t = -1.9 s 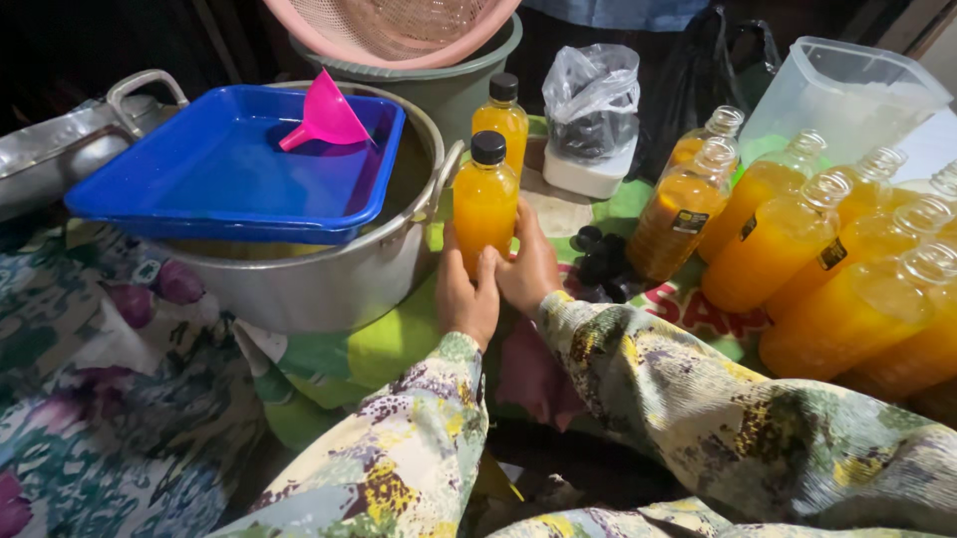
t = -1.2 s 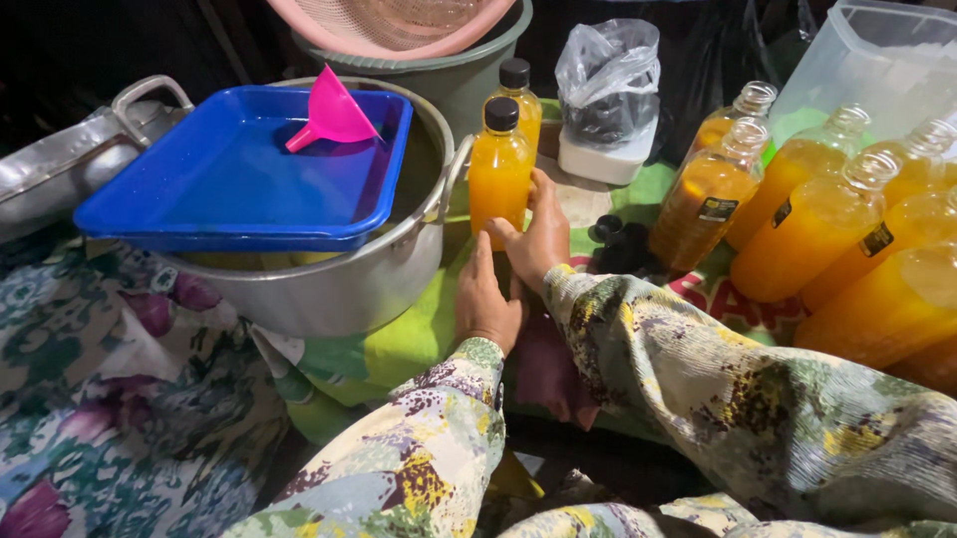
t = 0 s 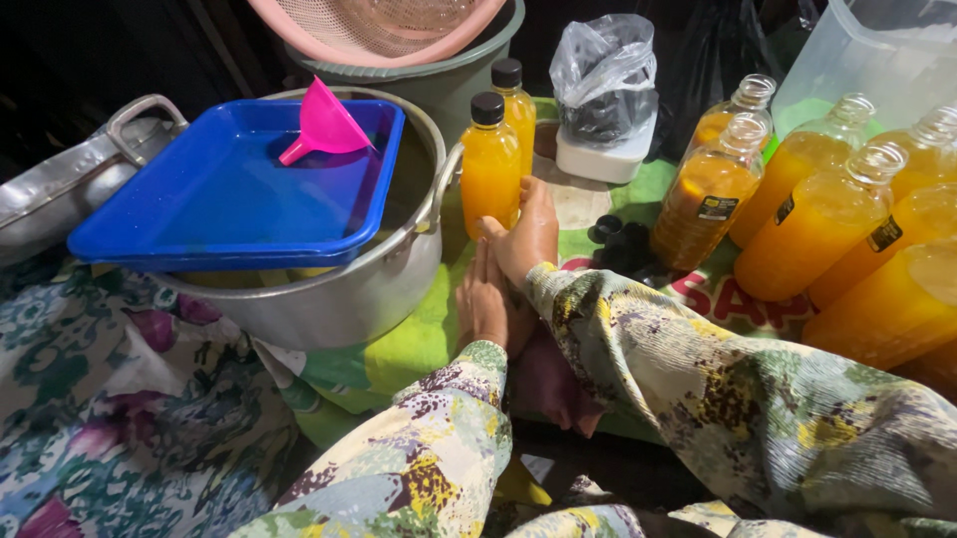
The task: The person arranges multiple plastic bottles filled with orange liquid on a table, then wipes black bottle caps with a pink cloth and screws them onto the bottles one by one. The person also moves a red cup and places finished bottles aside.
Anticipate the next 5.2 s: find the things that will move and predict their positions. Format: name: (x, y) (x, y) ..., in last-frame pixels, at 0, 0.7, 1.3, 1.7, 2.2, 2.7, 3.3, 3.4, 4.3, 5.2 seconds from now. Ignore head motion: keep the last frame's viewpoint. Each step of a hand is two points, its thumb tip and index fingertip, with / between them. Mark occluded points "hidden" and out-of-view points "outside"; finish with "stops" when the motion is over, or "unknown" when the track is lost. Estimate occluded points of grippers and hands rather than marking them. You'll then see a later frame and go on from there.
orange juice bottle with black label: (706, 199) (706, 199) (706, 199) (706, 199) (706, 199) (692, 190) (717, 246) (734, 257) (836, 306) (836, 306)
pink cloth: (553, 381) (553, 381) (553, 381) (553, 381) (553, 381) (553, 381) (553, 381) (553, 381) (553, 381) (650, 365)
left hand: (491, 281)/(488, 239) (516, 275)/(486, 234) (482, 266)/(438, 249) (484, 269)/(435, 248) (517, 268)/(484, 245) (604, 290)/(583, 258) (678, 300)/(643, 260) (687, 306)/(654, 262) (645, 302)/(660, 274) (562, 245)/(571, 244)
right hand: (483, 220)/(523, 178) (566, 289)/(593, 248) (617, 326)/(636, 289) (633, 325)/(653, 289) (681, 245)/(756, 207) (655, 234)/(707, 199) (678, 290)/(728, 253) (687, 301)/(734, 265) (740, 340)/(826, 302) (661, 259)/(660, 253)

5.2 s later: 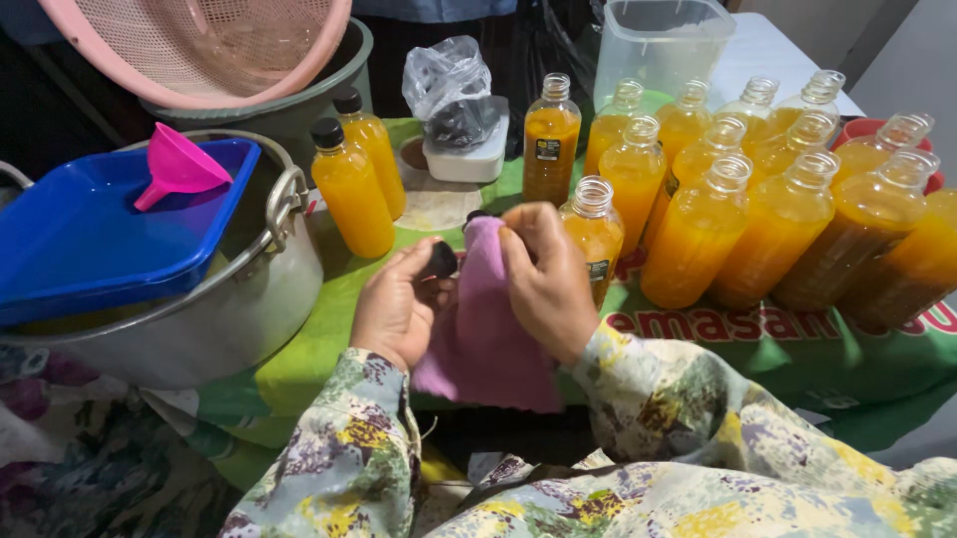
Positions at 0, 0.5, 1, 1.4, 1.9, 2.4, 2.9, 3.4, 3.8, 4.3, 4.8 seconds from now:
pink cloth: (486, 329) (465, 328) (483, 326) (494, 317) (495, 335) (483, 311) (485, 320) (478, 326) (478, 335) (484, 327) (483, 323)
black bottle cap: (440, 260) (449, 255) (459, 250) (467, 246) hidden hidden hidden (457, 264) (449, 269) (440, 276) (447, 288)
left hand: (424, 243)/(435, 241) (456, 231)/(466, 238) (483, 243)/(488, 224) (450, 231)/(456, 227) (468, 249)/(487, 252) (465, 236)/(481, 233) (449, 253)/(463, 249) (451, 249)/(460, 237) (449, 263)/(437, 239) (444, 238)/(453, 247) (453, 257)/(465, 252)
right hand: (499, 239)/(500, 234) (473, 274)/(472, 223) (502, 255)/(496, 226) (508, 258)/(510, 225) (483, 262)/(466, 243) (492, 263)/(482, 209) (486, 264)/(474, 231) (495, 259)/(507, 236) (477, 283)/(459, 273) (480, 319)/(458, 274) (467, 266)/(451, 239)

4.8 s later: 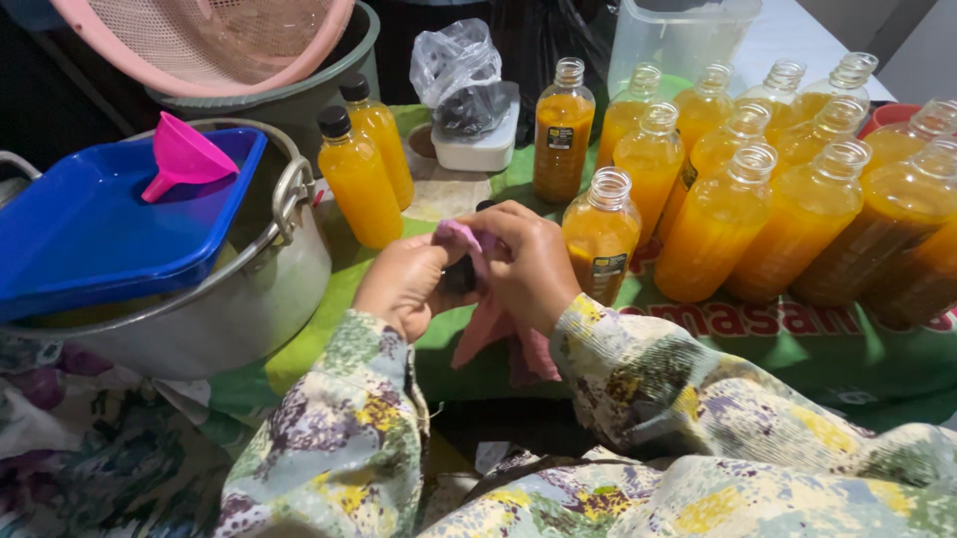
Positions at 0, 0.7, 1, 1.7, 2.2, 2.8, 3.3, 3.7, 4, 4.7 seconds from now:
pink cloth: (493, 311) (480, 250) stops
black bottle cap: (458, 275) (561, 183) (627, 163) (614, 177) (613, 176) (612, 178) (616, 174) (616, 174) (623, 167) (602, 182)
left hand: (463, 244)/(475, 239) (544, 174)/(520, 149) (611, 212)/(593, 148) (631, 225)/(627, 189) (633, 222)/(627, 186) (636, 225)/(626, 190) (633, 224)/(625, 182) (631, 225)/(624, 186) (635, 224)/(625, 192) (622, 225)/(620, 185)
right hand: (478, 253)/(461, 225) (545, 204)/(548, 164) (624, 183)/(629, 142) (622, 201)/(618, 158) (618, 197)/(610, 165) (623, 195)/(608, 161) (615, 196)/(608, 161) (613, 192)/(608, 164) (635, 190)/(613, 152) (616, 203)/(596, 165)

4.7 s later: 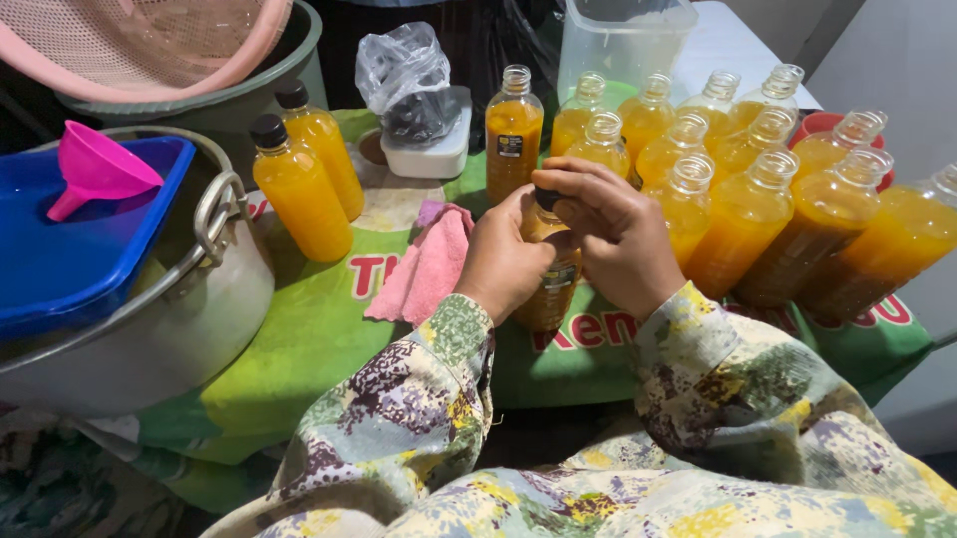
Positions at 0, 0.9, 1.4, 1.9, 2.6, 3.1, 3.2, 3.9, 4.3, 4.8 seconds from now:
orange juice bottle with black label: (549, 263) (555, 262) (556, 261) (551, 260) (551, 264) (552, 260) (553, 249) (517, 223) (336, 267) (308, 276)
black bottle cap: (547, 196) (560, 192) (559, 188) (548, 196) (556, 192) (560, 193) (560, 191) (514, 148) (313, 193) (282, 211)
left hand: (570, 236)/(567, 197) (575, 238)/(569, 200) (582, 236)/(568, 203) (580, 236)/(569, 201) (560, 241)/(566, 191) (566, 251)/(549, 194) (574, 277)/(527, 204) (511, 264)/(506, 211) (361, 299)/(341, 242) (332, 304)/(306, 258)
right hand: (562, 215)/(541, 179) (563, 211)/(547, 175) (568, 201)/(547, 164) (560, 207)/(540, 177) (543, 220)/(568, 161) (564, 220)/(575, 172) (564, 241)/(575, 184) (530, 241)/(529, 179) (351, 277)/(356, 226) (315, 286)/(334, 235)

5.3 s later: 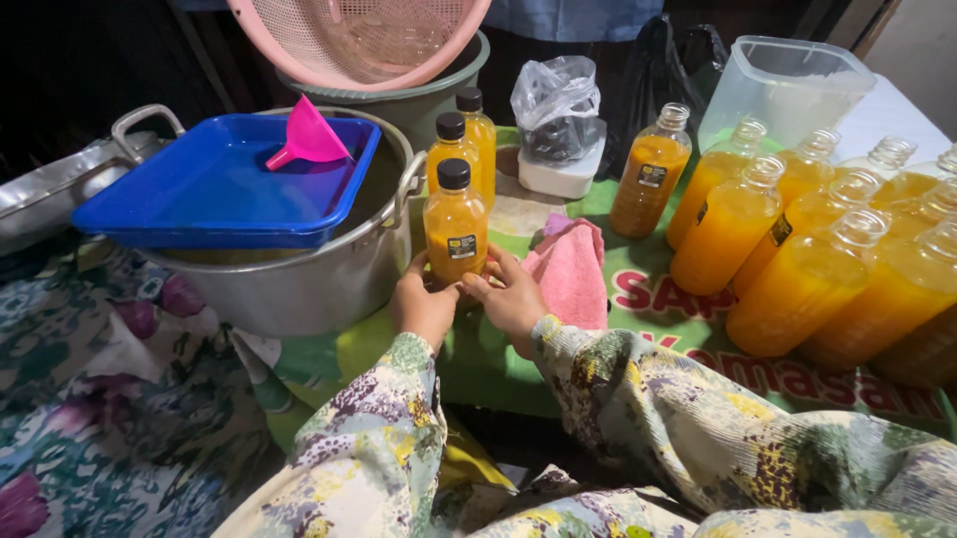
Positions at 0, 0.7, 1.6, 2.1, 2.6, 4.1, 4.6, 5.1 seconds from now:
orange juice bottle: (800, 287) (800, 287) (800, 287) (800, 287) (800, 287) (751, 265) (703, 268) (699, 276)
pink cloth: (570, 272) (570, 272) (587, 273) (696, 223) (696, 273) (906, 339) (805, 323) (745, 347)
black bottle cap: (453, 173) (450, 160) (441, 158) stops
left hand: (462, 284)/(435, 254) (455, 268)/(435, 238) (553, 267)/(545, 260) (652, 217)/(654, 181) (654, 261)/(667, 238) (791, 283)/(738, 217) (734, 291)/(685, 224) (628, 291)/(623, 242)
right hand: (467, 277)/(477, 241) (458, 264)/(472, 227) (596, 243)/(595, 247) (669, 199)/(681, 166) (681, 260)/(692, 234) (902, 324)/(927, 303) (805, 310)/(834, 284) (732, 323)/(760, 299)

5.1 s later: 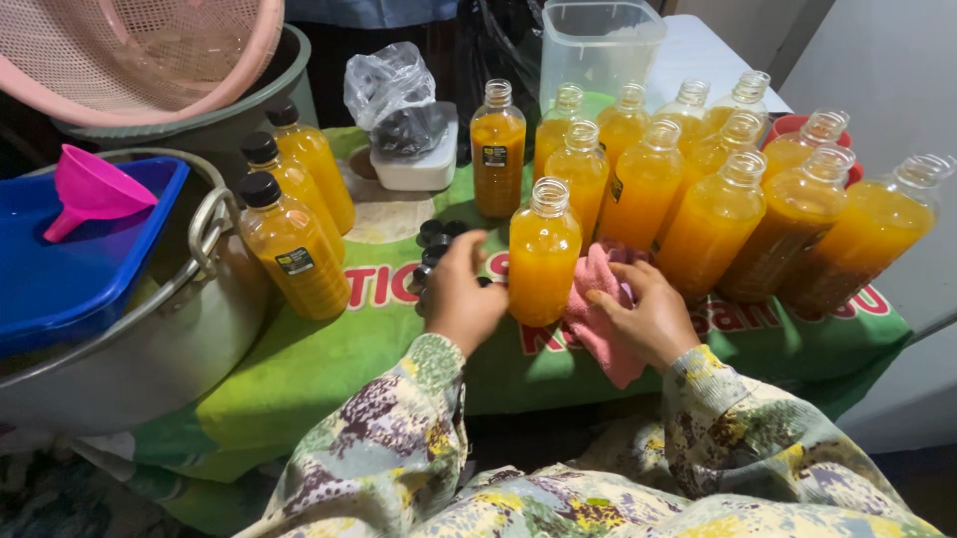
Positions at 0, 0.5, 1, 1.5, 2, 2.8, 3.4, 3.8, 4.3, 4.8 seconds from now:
pink cloth: (601, 314) (604, 318) (604, 318) (603, 312) (556, 333) (524, 332) (523, 302) (525, 297) (523, 291) (538, 288)
black bottle cap: (434, 296) (433, 294) (490, 183) (511, 228) (528, 262) (512, 278) hidden hidden hidden hidden
left hand: (495, 284)/(480, 237) (437, 302)/(427, 285) (500, 201)/(481, 159) (491, 216)/(503, 202) (527, 272)/(531, 254) (516, 245)/(522, 246) (496, 246)/(505, 250) (507, 266)/(515, 272) (501, 271)/(513, 269) (502, 282)/(521, 276)
right hand: (593, 291)/(612, 262) (619, 275)/(627, 261) (612, 207)/(618, 182) (602, 316)/(616, 281) (569, 277)/(543, 266) (533, 319)/(518, 272) (537, 274)/(532, 231) (512, 289)/(512, 241) (511, 286)/(502, 250) (539, 239)/(522, 239)

